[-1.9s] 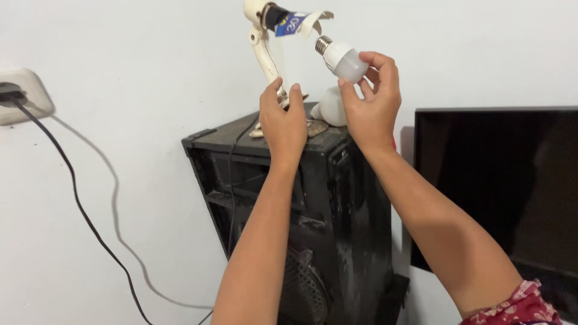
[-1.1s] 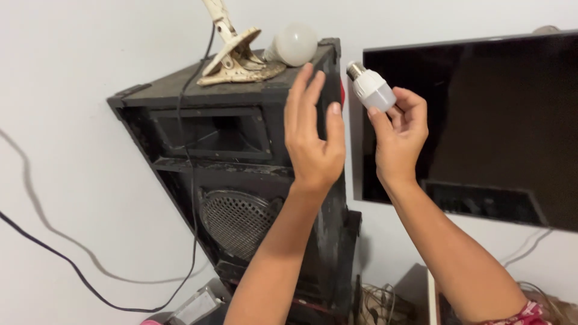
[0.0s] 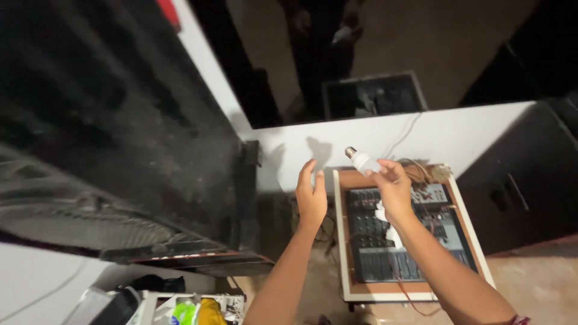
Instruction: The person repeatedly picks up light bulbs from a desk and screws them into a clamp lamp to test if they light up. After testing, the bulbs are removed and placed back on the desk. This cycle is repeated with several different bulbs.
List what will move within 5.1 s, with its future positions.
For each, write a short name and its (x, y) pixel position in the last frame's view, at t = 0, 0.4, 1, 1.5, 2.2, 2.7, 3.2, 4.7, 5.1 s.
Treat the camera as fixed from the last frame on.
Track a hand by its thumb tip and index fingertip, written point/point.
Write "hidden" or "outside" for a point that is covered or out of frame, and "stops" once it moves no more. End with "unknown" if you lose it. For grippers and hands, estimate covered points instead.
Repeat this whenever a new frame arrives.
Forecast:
small white cylindrical LED bulb: (363, 162) (398, 201) (394, 226) (395, 225) (400, 228) (406, 231) hidden hidden hidden
left hand: (320, 172)/(314, 161) (360, 199)/(358, 192) (378, 225)/(374, 220) (380, 228)/(374, 224) (360, 218)/(354, 213) (322, 207)/(318, 199) (248, 206)/(243, 190) outside outside
right hand: (369, 174)/(378, 162) (401, 209)/(410, 206) (394, 231)/(403, 228) (395, 229)/(405, 226) (396, 219)/(399, 212) (361, 195)/(360, 184) (287, 182)/(285, 168) outside outside

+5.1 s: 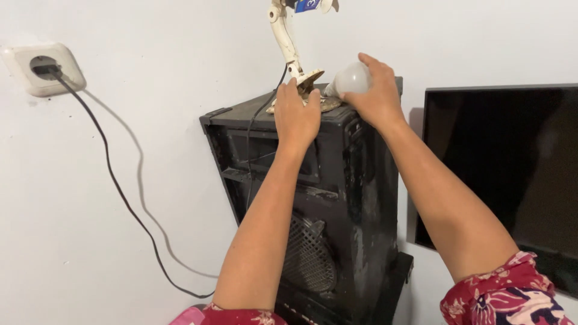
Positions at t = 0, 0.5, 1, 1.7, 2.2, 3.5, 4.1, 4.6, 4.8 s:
large white round LED bulb: (350, 81) (350, 79) (359, 42) (339, 20) stops
left hand: (316, 91)/(293, 79) (319, 80)/(296, 68) (320, 84)/(299, 72) (322, 86)/(299, 72) (324, 89)/(298, 73) (322, 92)/(297, 77) stops
right hand: (344, 96)/(363, 54) (343, 92)/(364, 54) (353, 60)/(392, 23) (327, 34)/(361, 6) (329, 39)/(363, 4) (343, 37)/(369, 4) (341, 43)/(373, 6) (336, 39)/(372, 9) (339, 34)/outside

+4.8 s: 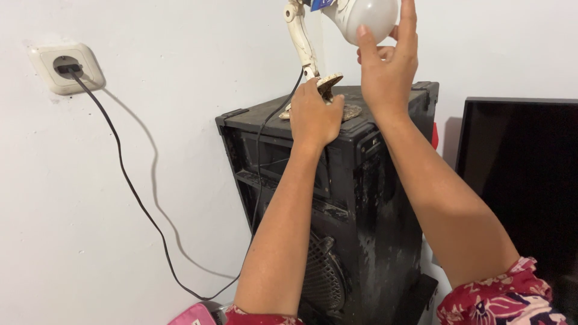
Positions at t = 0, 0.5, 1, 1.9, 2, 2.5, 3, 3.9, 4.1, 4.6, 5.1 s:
large white round LED bulb: (364, 16) (365, 18) (363, 16) (361, 14) (361, 14) (360, 13) (360, 11) (356, 7) (357, 11) stops
right hand: (364, 32)/outside (364, 32)/outside (364, 37)/outside (360, 39)/outside (359, 35)/outside (360, 31)/outside (358, 34)/outside (356, 37)/outside (356, 34)/outside (353, 36)/outside (352, 44)/outside

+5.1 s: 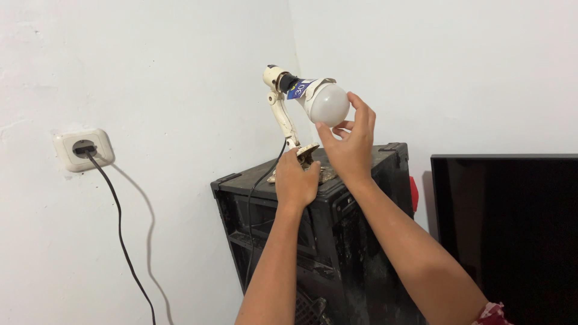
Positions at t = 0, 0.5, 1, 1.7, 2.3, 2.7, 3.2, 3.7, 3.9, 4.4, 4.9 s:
large white round LED bulb: (323, 102) (325, 103) (325, 105) (324, 107) (328, 107) (328, 109) (332, 143) stops
left hand: (317, 163)/(296, 149) (318, 164)/(296, 150) (318, 165)/(296, 150) (317, 165)/(295, 150) (320, 165)/(297, 150) (319, 166)/(298, 151) (311, 170)/(294, 156) (369, 248)/(349, 215) (423, 309)/(404, 273) outside outside
right hand: (320, 124)/(350, 92) (315, 127)/(351, 92) (314, 127)/(351, 94) (311, 127)/(349, 100) (323, 114)/(352, 94) (328, 115)/(352, 96) (367, 155)/(385, 137) (437, 243)/(445, 222) (477, 292)/(482, 271) outside outside

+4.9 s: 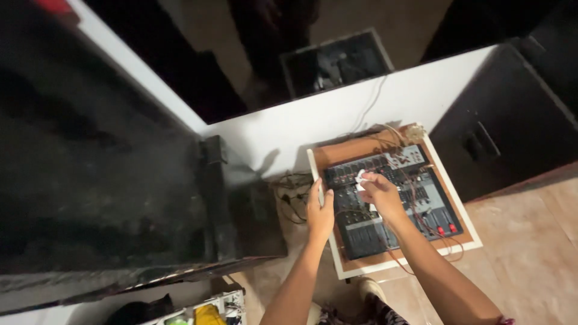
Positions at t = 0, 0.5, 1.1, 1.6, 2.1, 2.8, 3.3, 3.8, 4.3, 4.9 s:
small white cylindrical LED bulb: (380, 186) (380, 186) (379, 181) (381, 181) (365, 177) (294, 172) (155, 153) outside outside outside
left hand: (330, 191)/(319, 179) (358, 209)/(349, 202) (370, 198)/(367, 196) (372, 197)/(371, 195) (358, 183)/(359, 180) (290, 168)/(285, 162) (175, 166)/(140, 146) outside unknown
right hand: (364, 183)/(362, 177) (389, 204)/(389, 201) (375, 194)/(387, 182) (374, 192)/(386, 185) (360, 187)/(367, 175) (300, 180)/(301, 156) (184, 158)/(185, 127) outside outside outside

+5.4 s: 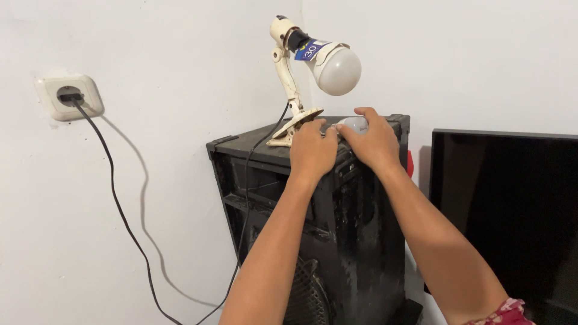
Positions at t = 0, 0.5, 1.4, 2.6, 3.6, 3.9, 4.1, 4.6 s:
small white cylindrical LED bulb: (350, 126) (349, 127) (329, 130) hidden hidden hidden hidden hidden
large white round LED bulb: (334, 69) (334, 69) (330, 68) (325, 75) (327, 79) (326, 81) stops
left hand: (331, 127)/(323, 121) (332, 130)/(323, 125) (312, 116)/(299, 109) (318, 124)/(296, 114) (316, 126)/(294, 115) stops
right hand: (339, 128)/(359, 111) (339, 129)/(359, 110) (320, 78)/(357, 62) (311, 90)/(351, 60) (316, 90)/(352, 68) (314, 90)/(355, 71) (317, 91)/(352, 72) (318, 89)/(350, 71)

